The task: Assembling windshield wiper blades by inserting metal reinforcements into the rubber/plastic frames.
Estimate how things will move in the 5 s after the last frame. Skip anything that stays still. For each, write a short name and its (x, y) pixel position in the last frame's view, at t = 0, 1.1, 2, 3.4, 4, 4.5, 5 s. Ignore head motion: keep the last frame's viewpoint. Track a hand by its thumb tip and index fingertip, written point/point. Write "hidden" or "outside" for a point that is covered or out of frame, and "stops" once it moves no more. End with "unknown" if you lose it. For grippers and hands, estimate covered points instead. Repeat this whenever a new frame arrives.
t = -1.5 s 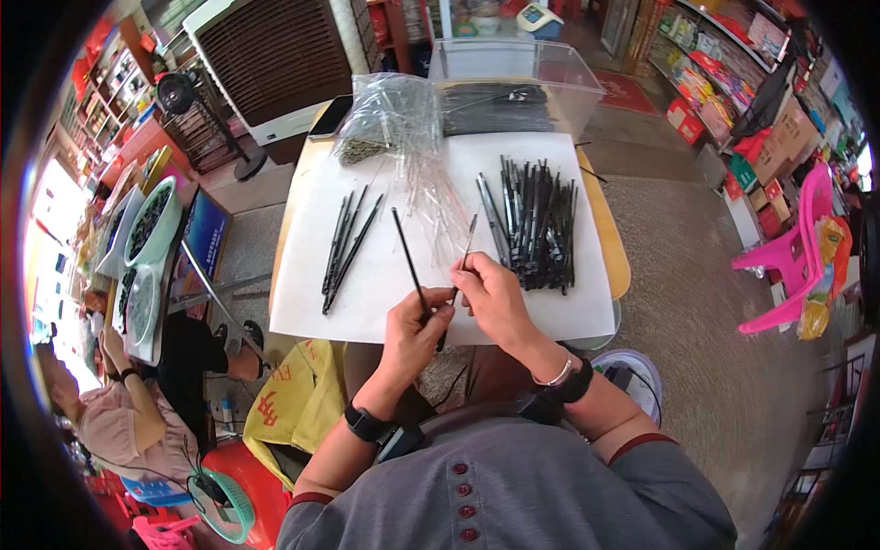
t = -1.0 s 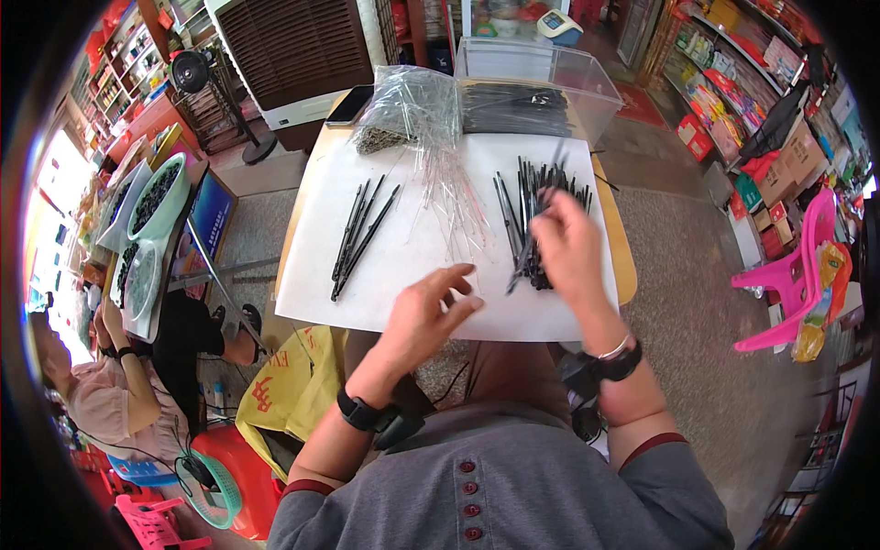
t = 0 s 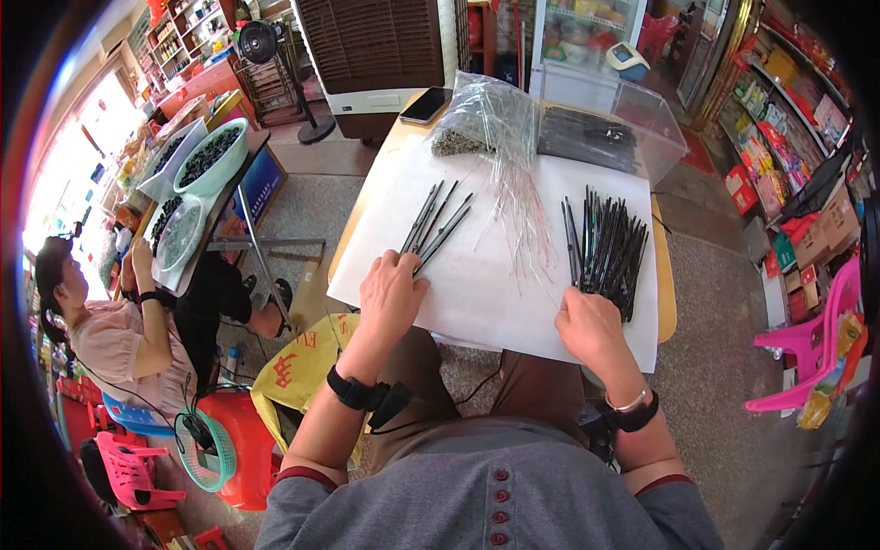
black hinged rod assembly: (436, 217) (411, 274) (359, 278) (489, 276) stops
thin metal wire: hidden (507, 268) (438, 257) hidden hidden hidden hidden
left hand: (418, 277)/(414, 267) (376, 328)/(371, 326) (343, 317)/(341, 312) (484, 306)/(484, 291) (482, 305)/(478, 291) (482, 305)/(479, 291) (485, 303)/(485, 289)
right hand: (568, 312)/(571, 308) (506, 304)/(504, 302) (437, 298)/(436, 300) (508, 277)/(504, 276) (507, 274)/(503, 273) stops

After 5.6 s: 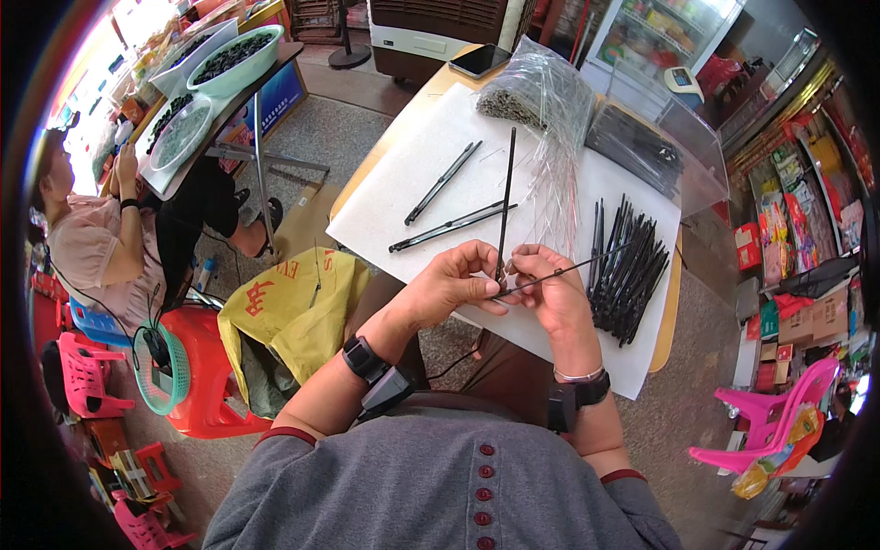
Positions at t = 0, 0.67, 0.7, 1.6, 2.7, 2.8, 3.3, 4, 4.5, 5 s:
black hinged rod assembly: (505, 258) (508, 262) (508, 262) (472, 246) (477, 268) (475, 268) (483, 273) (648, 256) hidden hidden
black hinged rod assembly: (451, 227) (451, 227) (451, 227) (451, 227) (451, 227) (451, 227) (451, 227) (466, 218) (438, 186) (485, 213)
left hand: (495, 284)/(499, 267) (496, 293)/(501, 274) (496, 294)/(501, 275) (482, 257)/(476, 255) (494, 290)/(504, 273) (493, 291)/(504, 275) (500, 300)/(507, 280) (430, 243)/(426, 225) (404, 235)/(405, 243) (466, 243)/(473, 249)
right hand: (520, 255)/(518, 254) (517, 261)/(515, 261) (517, 261)/(515, 261) (513, 281)/(514, 246) (526, 265)/(519, 260) (525, 266)/(519, 263) (525, 262)/(519, 267) (639, 253)/(658, 246) (543, 258)/(547, 252) (539, 296)/(545, 296)

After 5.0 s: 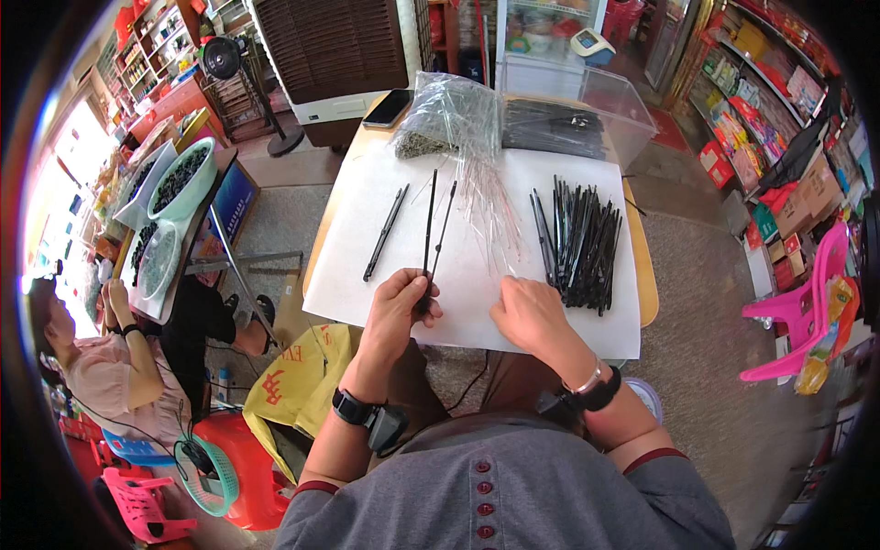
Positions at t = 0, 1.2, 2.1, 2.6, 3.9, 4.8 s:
black hinged rod assembly: (432, 245) (444, 266) (457, 272) (465, 279) (442, 297) (437, 305)
thin metal wire: (506, 264) hidden hidden hidden (459, 257) (490, 278)
left hand: (422, 277)/(432, 280) (441, 303)/(445, 281) (446, 309)/(452, 289) (447, 320)/(456, 298) (450, 316)/(448, 318) (455, 320)/(454, 314)
right hand: (507, 299)/(513, 297) (486, 257)/(483, 256) (468, 267)/(465, 266) (464, 272)/(462, 275) (467, 303)/(459, 298) (482, 296)/(473, 289)

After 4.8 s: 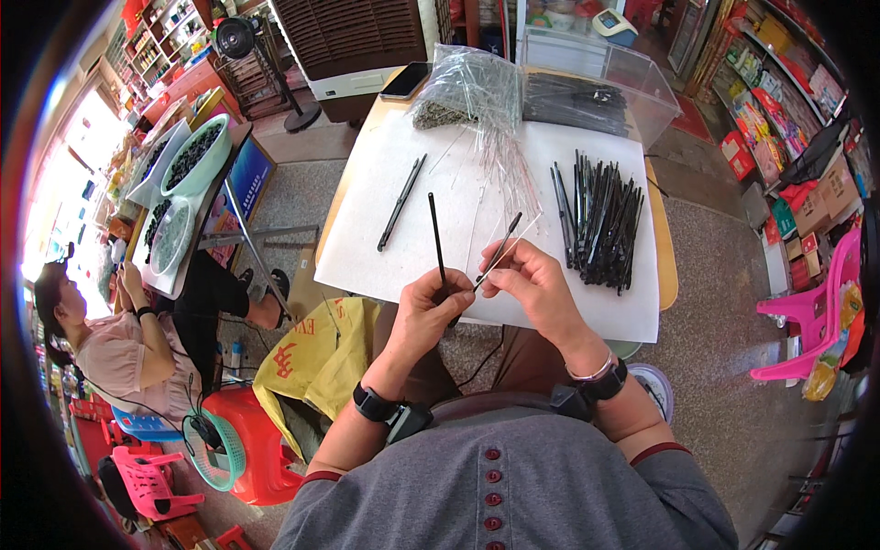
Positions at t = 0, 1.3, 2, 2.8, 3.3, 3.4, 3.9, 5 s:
black hinged rod assembly: (401, 203) (401, 203) (405, 196) (421, 211) (428, 202) (430, 203) hidden (430, 211)
thin metal wire: hidden hidden hidden (483, 228) (483, 249) (513, 257) (506, 244) (517, 253)
left hand: (469, 294)/(469, 288) (598, 212)/(570, 214) (402, 233)/(386, 222) (418, 250)/(421, 251) (431, 252)/(433, 246) (430, 254)/(432, 247) unknown
right hand: (498, 269)/(488, 261) (624, 198)/(627, 217) (601, 216)/(603, 213) (486, 244)/(496, 249) (501, 267)/(502, 262) (504, 277)/(500, 275) (516, 268)/(502, 270) (559, 240)/(548, 239)

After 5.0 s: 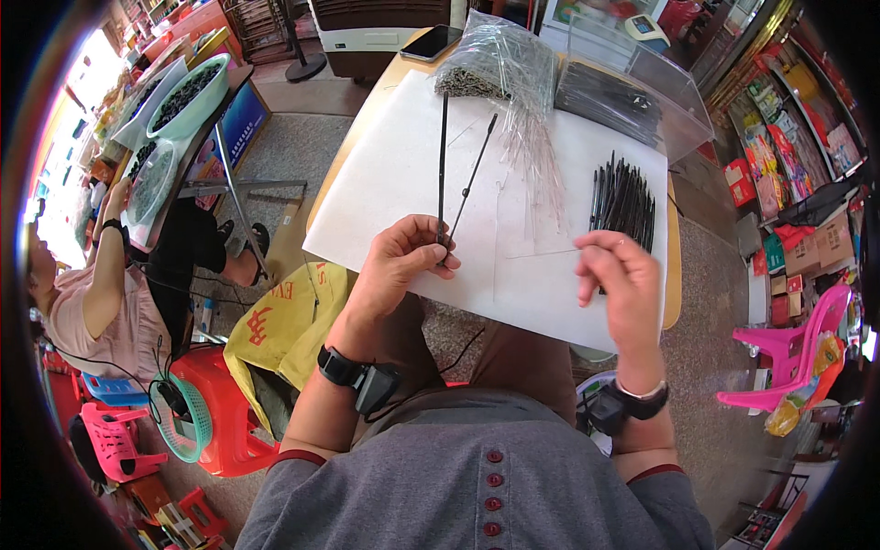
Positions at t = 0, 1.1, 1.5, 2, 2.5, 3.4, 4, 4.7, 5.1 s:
black hinged rod assembly: (450, 188) (459, 221) (462, 226) (476, 241) (440, 213) (470, 258) (475, 259) hidden hidden
thin metal wire: (543, 253) (498, 261) (499, 258) (506, 235) (514, 209) (535, 233) (504, 216) hidden hidden
bundle of black rod assemblies: (623, 213) (623, 213) (623, 213) (623, 213) (623, 213) (623, 213) (623, 213) (620, 231) (626, 224)
left hand: (443, 247)/(447, 233) (444, 266)/(449, 239) (445, 269)/(450, 242) (446, 282)/(455, 256) (446, 256)/(438, 253) (488, 276)/(487, 273) (492, 283)/(499, 266) (602, 216)/(576, 203) (637, 223)/(620, 214)
right hand: (591, 249)/(579, 244) (499, 219)/(488, 215) (495, 219)/(484, 217) (481, 225)/(474, 226) (494, 240)/(488, 230) (512, 257)/(504, 242) (517, 254)/(513, 251) (660, 213)/(655, 227) (623, 182)/(609, 200)

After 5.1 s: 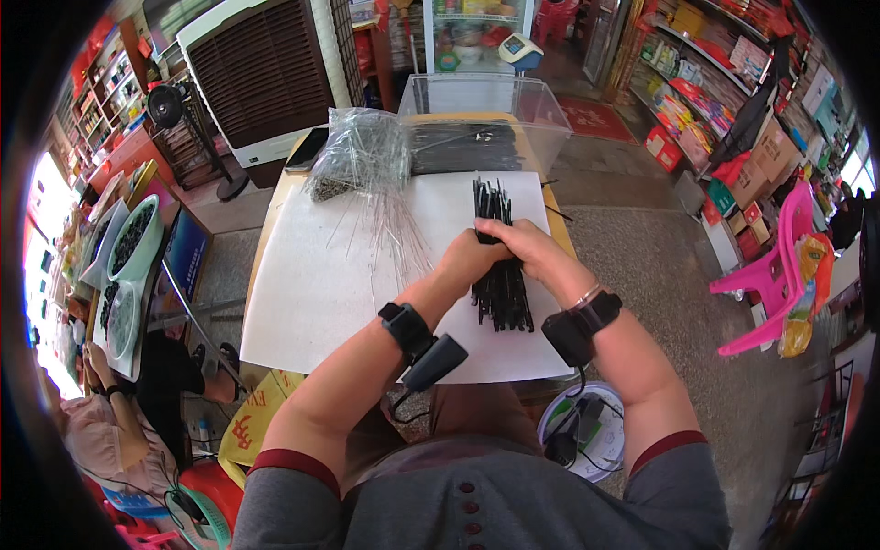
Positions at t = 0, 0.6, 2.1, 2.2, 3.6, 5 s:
bundle of black rod assemblies: (499, 256) (527, 200) (524, 217) (523, 216) (471, 94) (470, 113)
left hand: (513, 249)/(501, 246) (532, 254)/(500, 186) (527, 280)/(501, 228) (527, 281)/(500, 230) (301, 312)/(298, 304) (316, 325)/(314, 319)
right hand: (479, 220)/(485, 238) (499, 231)/(511, 190) (496, 231)/(522, 173) (496, 228)/(520, 176) (455, 102)/(445, 75) (455, 128)/(439, 101)

